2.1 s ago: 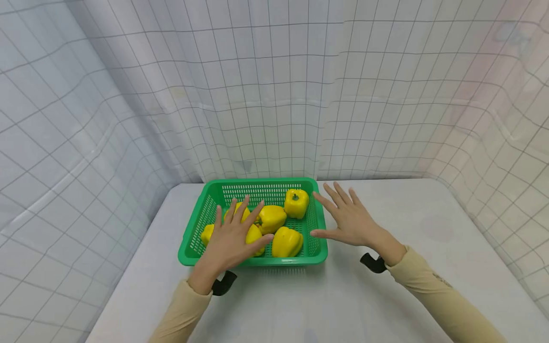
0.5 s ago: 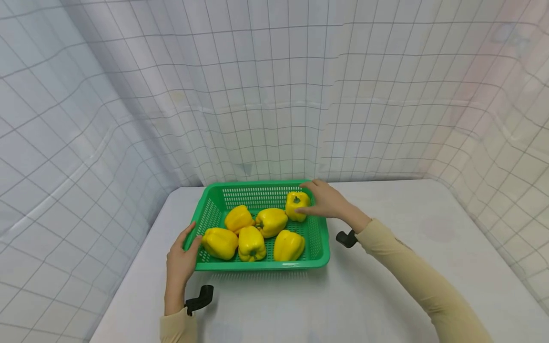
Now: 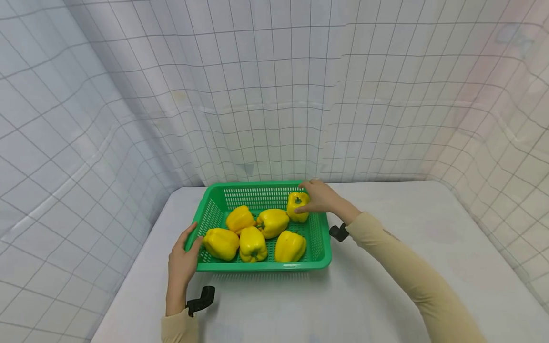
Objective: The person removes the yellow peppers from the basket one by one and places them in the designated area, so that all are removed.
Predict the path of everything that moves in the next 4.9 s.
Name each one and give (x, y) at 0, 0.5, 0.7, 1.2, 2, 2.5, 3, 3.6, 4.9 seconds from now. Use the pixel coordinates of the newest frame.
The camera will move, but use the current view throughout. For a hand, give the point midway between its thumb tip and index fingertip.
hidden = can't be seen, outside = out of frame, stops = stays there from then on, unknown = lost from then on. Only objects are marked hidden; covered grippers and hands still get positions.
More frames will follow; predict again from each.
yellow bell pepper: (298, 207) (297, 206) (298, 206) (297, 207) (296, 208) (295, 205) (295, 201) (298, 196) (334, 191)
right hand: (288, 199) (288, 201) (287, 201) (289, 204) (286, 204) (285, 200) (285, 197) (286, 192) (326, 182)

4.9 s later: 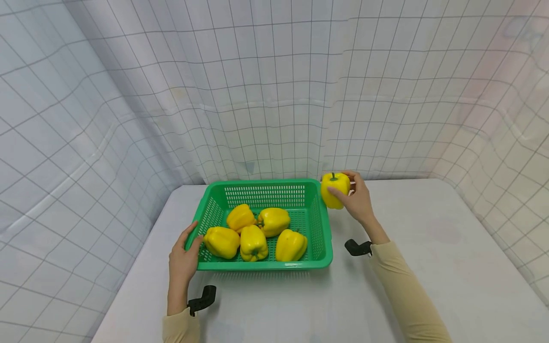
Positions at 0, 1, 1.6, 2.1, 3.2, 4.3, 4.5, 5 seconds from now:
yellow bell pepper: (335, 190) (344, 201) (345, 206) (345, 210) stops
right hand: (327, 181) (336, 190) (338, 195) (340, 199) (343, 200) (343, 190) (330, 189) (289, 213)

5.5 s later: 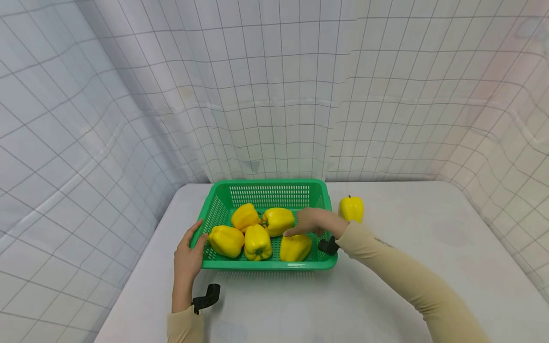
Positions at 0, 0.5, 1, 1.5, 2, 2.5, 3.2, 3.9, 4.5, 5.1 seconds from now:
yellow bell pepper: (295, 246) (295, 246) (296, 246) (296, 245) (295, 244) (295, 239) (299, 231) (300, 222) (305, 214) (319, 206)
right hand: (284, 233) (281, 236) (281, 237) (280, 231) (277, 231) (279, 229) (282, 222) (286, 213) (294, 203) (309, 196)

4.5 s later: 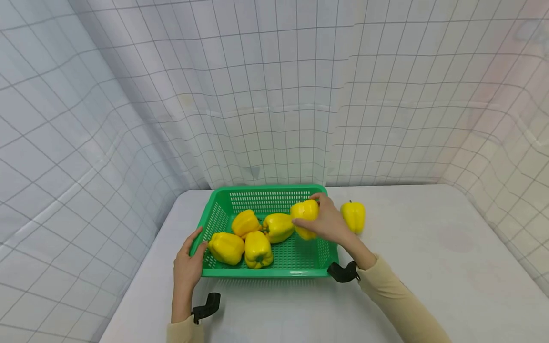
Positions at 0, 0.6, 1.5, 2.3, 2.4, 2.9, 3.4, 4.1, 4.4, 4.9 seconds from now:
yellow bell pepper: (306, 219) (320, 212) (354, 201) (381, 199) (382, 199) (383, 205) (380, 209) (377, 213) stops
right hand: (294, 209) (310, 201) (345, 192) (371, 190) (373, 190) (374, 196) (373, 200) (371, 205) stops

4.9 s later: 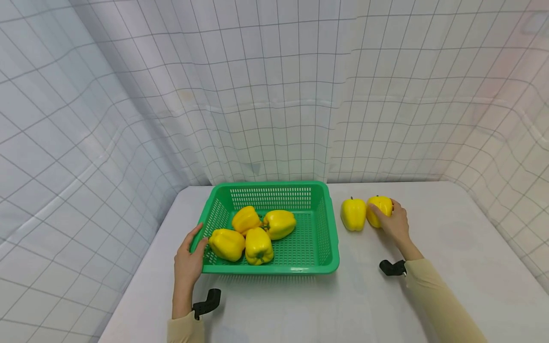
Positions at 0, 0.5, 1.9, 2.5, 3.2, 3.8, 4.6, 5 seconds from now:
right hand: (374, 202) (374, 202) (360, 188) (317, 187) (276, 206) (270, 214) (266, 221) (268, 222)

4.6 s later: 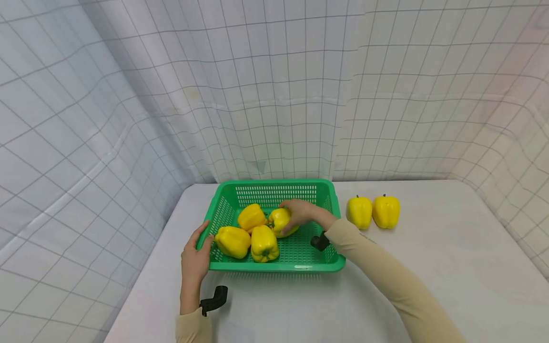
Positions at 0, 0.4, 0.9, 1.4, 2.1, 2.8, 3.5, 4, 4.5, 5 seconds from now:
yellow bell pepper: (284, 222) (287, 223) (290, 225) (293, 227) (297, 231) (295, 224) (297, 215) (303, 208) (322, 202) (347, 198)
right hand: (271, 219) (273, 220) (277, 222) (280, 226) (283, 228) (282, 222) (285, 212) (291, 202) (310, 195) (340, 189)

